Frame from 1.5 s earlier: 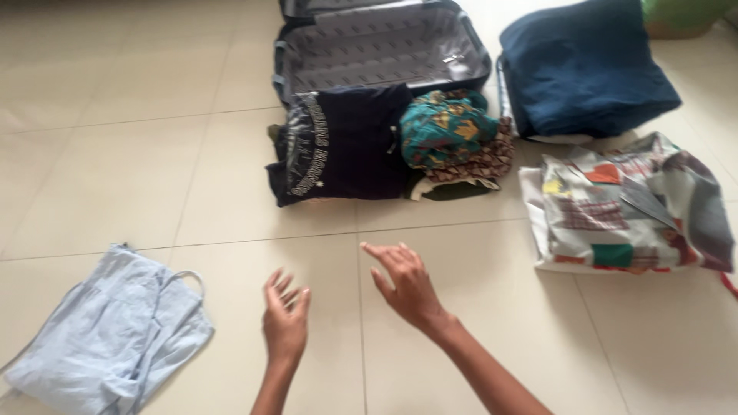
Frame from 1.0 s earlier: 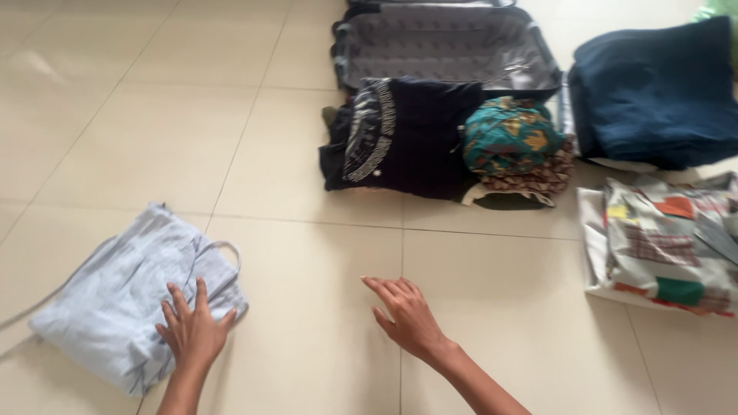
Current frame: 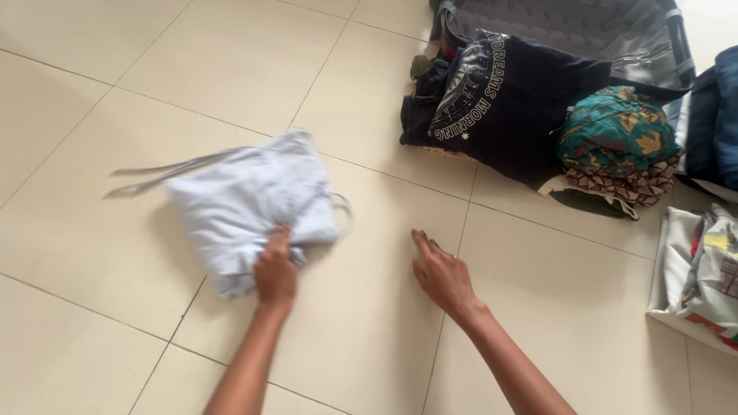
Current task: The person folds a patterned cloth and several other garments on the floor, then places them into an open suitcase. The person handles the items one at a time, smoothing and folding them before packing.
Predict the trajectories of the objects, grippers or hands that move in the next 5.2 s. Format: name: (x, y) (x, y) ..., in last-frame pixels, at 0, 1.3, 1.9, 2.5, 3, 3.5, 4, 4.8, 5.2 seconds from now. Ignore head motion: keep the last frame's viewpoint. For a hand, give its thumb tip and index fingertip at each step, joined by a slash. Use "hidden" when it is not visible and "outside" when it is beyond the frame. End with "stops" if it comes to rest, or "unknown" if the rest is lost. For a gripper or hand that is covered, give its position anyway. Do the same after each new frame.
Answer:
light blue garment with straps: (254, 211) (446, 273) (488, 244) (483, 195) (488, 181) (492, 181) (487, 181) stops
left hand: (275, 248)/(284, 228) (443, 296)/(436, 245) (473, 263)/(476, 214) (476, 196)/(473, 155) (483, 182)/(481, 144) (482, 181)/(480, 146) (473, 178)/(473, 154) (478, 172)/(474, 149) (476, 171)/(473, 146)
right hand: (419, 260)/(417, 229) (439, 290)/(445, 255) (471, 254)/(484, 221) (478, 180)/(484, 156) (482, 170)/(488, 147) (482, 172)/(489, 149) (477, 175)/(485, 158) (478, 174)/(485, 157) (476, 170)/(484, 147)

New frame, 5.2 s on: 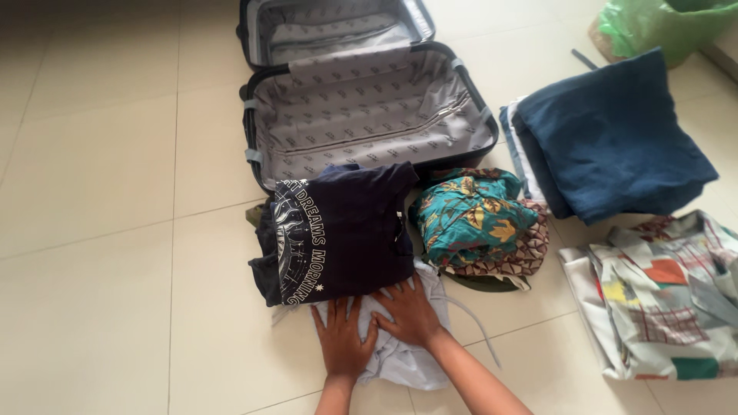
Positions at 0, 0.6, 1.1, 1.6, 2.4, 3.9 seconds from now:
light blue garment with straps: (386, 325) (378, 339) (377, 355) (376, 363) (376, 363) (369, 353)
navy printed T-shirt stack: (337, 234) (337, 234) (337, 234) (337, 234) (319, 242) outside
left hand: (373, 318)/(357, 291) (376, 346)/(358, 301) (367, 387)/(356, 333) (322, 310)/(300, 297) (275, 253)/(264, 246) (327, 349)/(284, 347)
right hand: (373, 315)/(368, 286) (375, 331)/(367, 297) (380, 351)/(366, 320) (390, 284)/(396, 270) (347, 234)/(365, 230) (379, 331)/(422, 290)

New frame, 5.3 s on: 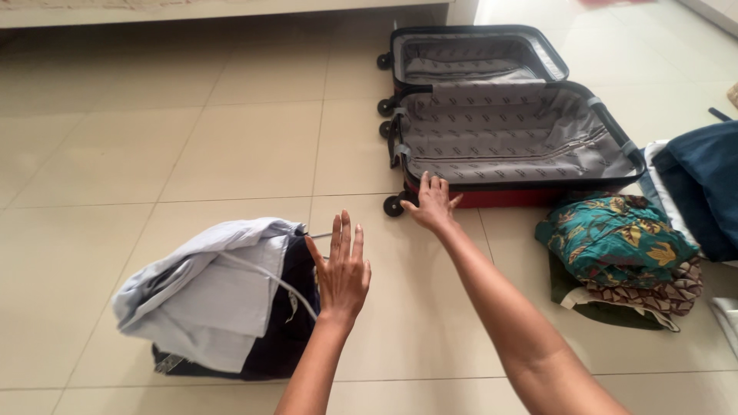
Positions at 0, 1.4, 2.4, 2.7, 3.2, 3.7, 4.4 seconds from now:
open wheeled suitcase: (502, 113) (449, 199) (474, 246) (481, 246) (476, 246) (480, 247) (481, 242)
left hand: (365, 265)/(359, 229) (438, 356)/(446, 315) outside/(450, 361) outside/(450, 358) outside/(454, 362) (448, 414)/(457, 356) (507, 393)/(510, 367)
right hand: (403, 205)/(428, 173) (476, 347)/(486, 339) (500, 412)/(501, 398) (496, 409)/(500, 397) (506, 412)/(503, 399) (514, 410)/(512, 398) (610, 329)/(611, 307)

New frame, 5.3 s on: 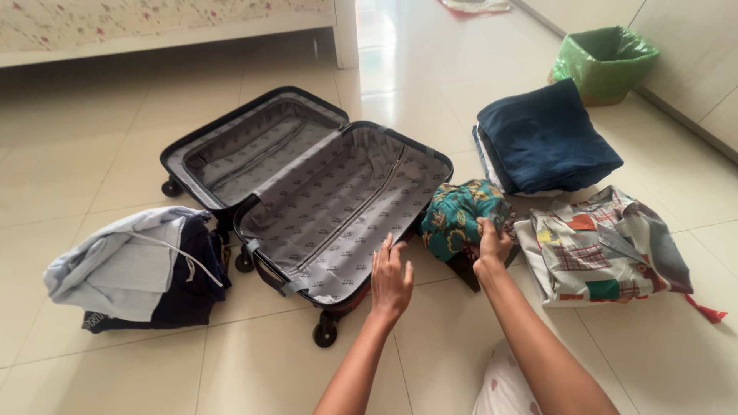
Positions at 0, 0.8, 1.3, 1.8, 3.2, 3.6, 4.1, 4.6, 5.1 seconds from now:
teal floral cloth: (464, 217) (306, 193) (308, 236) (304, 237) (304, 239) (303, 237) (307, 234) (298, 233) (298, 233)
brown geometric patterned cloth: (498, 244) (498, 244) (498, 244) (498, 244) (498, 244) (498, 244) (498, 244) (492, 220) (488, 224)
left hand: (410, 263)/(402, 244) (315, 227)/(280, 186) (301, 257)/(270, 229) (319, 262)/(299, 247) (317, 281)/(305, 226) (318, 278)/(303, 226) (324, 261)/(297, 215) (340, 246)/(330, 223) (357, 266)/(358, 250)
right hand: (481, 218)/(482, 221) (339, 179)/(334, 188) (342, 227)/(339, 234) (332, 228)/(331, 229) (314, 273)/(311, 230) (311, 270)/(308, 227) (352, 223)/(360, 189) (464, 242)/(477, 219) (473, 249)/(473, 230)

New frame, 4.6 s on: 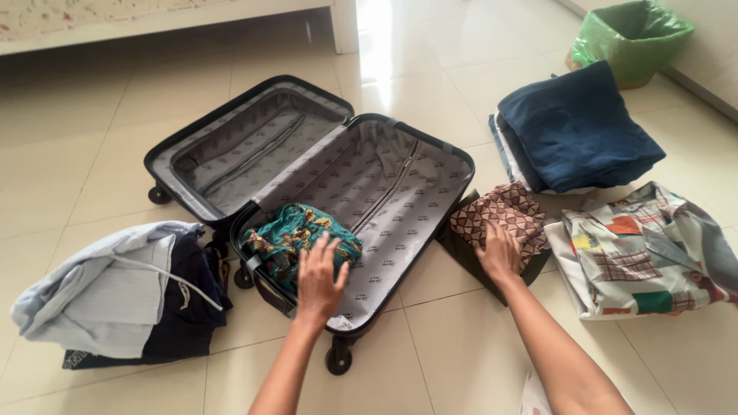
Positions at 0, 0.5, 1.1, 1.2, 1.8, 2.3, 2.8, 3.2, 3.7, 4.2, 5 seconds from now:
brown geometric patterned cloth: (500, 221) (499, 225) (485, 216) (470, 217) (299, 237) (291, 245) (294, 242) (296, 244) stops
left hand: (347, 263)/(335, 238) (368, 287)/(369, 269) (414, 267)/(417, 261) (413, 255)/(424, 256) (255, 230)/(276, 211) (253, 227)/(240, 220) (322, 279)/(306, 210) (314, 279)/(308, 218) (315, 285)/(308, 220) (318, 286)/(309, 218) (316, 283)/(304, 222)
right hand: (476, 250)/(489, 224) (485, 256)/(484, 235) (495, 205)/(490, 187) (484, 202)/(478, 179) (354, 256)/(316, 260) (336, 266)/(308, 262) (333, 279)/(325, 277) (338, 282)/(299, 238) (323, 281)/(311, 244) (326, 281)/(311, 238) (323, 266)/(304, 221)

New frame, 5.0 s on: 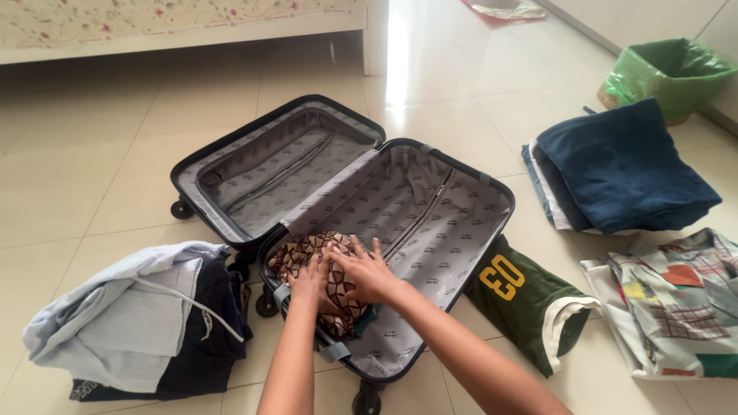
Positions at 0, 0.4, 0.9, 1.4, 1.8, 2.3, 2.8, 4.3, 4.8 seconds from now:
left hand: (337, 312)/(328, 246) (339, 316)/(329, 245) (345, 316)/(331, 243) (342, 315)/(330, 241) (343, 312)/(331, 240) (342, 313)/(330, 241) (340, 312)/(329, 241) (348, 306)/(307, 261) (355, 307)/(307, 259)
right hand: (349, 297)/(330, 248) (355, 307)/(341, 253) (358, 306)/(341, 248) (365, 306)/(339, 249) (362, 306)/(341, 247) (358, 312)/(339, 245) (357, 313)/(336, 246) (358, 284)/(374, 270) (360, 283)/(373, 272)

